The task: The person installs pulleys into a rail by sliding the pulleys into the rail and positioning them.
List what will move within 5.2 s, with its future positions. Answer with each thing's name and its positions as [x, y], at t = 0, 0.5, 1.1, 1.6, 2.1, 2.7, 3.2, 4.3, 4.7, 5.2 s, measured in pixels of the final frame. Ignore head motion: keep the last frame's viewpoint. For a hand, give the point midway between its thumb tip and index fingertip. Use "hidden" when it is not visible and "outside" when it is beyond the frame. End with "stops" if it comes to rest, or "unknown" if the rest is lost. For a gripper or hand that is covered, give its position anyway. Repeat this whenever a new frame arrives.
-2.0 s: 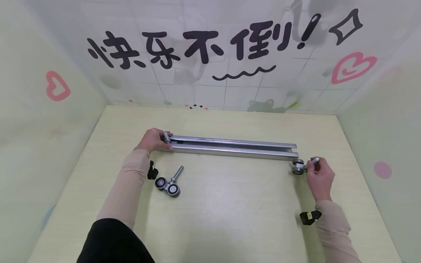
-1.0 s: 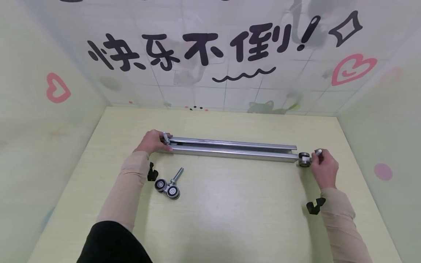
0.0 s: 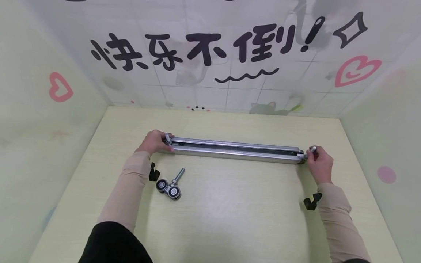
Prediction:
metal pulley with black wheels and bolt: [305, 156] [302, 155] [300, 155] [295, 154] [291, 153] [285, 152] stops
right hand: [303, 150] [303, 149] [299, 150] [292, 148] [286, 148] [281, 148] [277, 147] [280, 157] stops

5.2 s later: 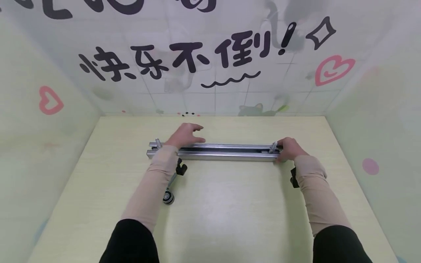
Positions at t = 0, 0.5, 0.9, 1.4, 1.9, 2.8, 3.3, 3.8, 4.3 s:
metal pulley with black wheels and bolt: [272, 149] [272, 149] [272, 149] [274, 148] [274, 148] [270, 148] [265, 147] [256, 147] [250, 147]
left hand: [198, 134] [238, 142] [260, 145] [270, 148] [272, 148] [267, 147] [261, 148] [253, 147] [247, 146]

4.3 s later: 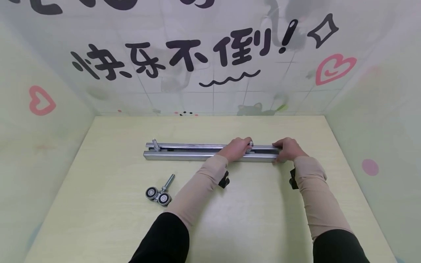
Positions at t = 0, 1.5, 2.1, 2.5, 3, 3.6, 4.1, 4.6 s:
metal pulley with black wheels and bolt: [249, 148] [229, 147] [223, 147] [221, 148] stops
left hand: [246, 147] [226, 146] [220, 146] [218, 146] [216, 146] [188, 135] [150, 136] [154, 150]

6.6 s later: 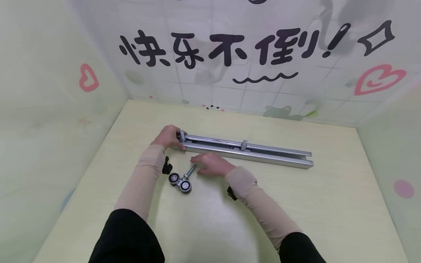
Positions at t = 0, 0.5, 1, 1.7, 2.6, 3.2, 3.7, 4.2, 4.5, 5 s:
metal pulley with black wheels and bolt: [182, 180] [182, 180] [183, 181] [186, 180] [192, 179] [192, 180] [201, 181] [216, 180] stops
right hand: [189, 167] [185, 171] [189, 173] [190, 173] [183, 176] [185, 178] [196, 175] [211, 177] stops

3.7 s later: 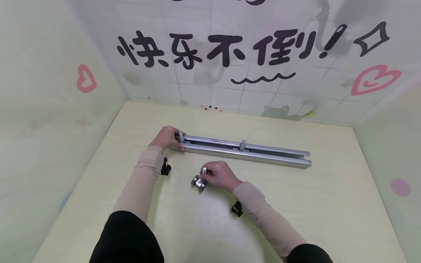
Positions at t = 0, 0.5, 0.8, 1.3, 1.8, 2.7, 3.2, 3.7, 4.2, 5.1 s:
metal pulley with black wheels and bolt: [200, 181] [215, 180] [216, 180] [216, 180] [217, 180] [254, 172] [281, 171] [304, 174] [320, 175] [324, 161]
right hand: [195, 175] [210, 178] [211, 179] [211, 179] [213, 178] [251, 168] [279, 167] [303, 169] [320, 170] [323, 156]

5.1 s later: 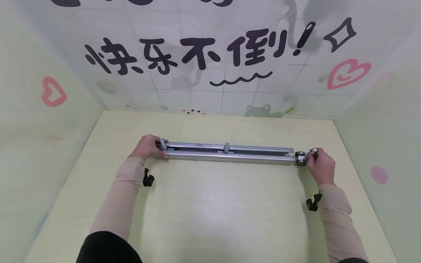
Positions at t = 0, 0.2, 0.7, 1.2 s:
metal pulley with black wheels and bolt: [305, 157] [303, 156] [298, 155] [296, 154]
right hand: [305, 152] [302, 151] [297, 150] [294, 150]

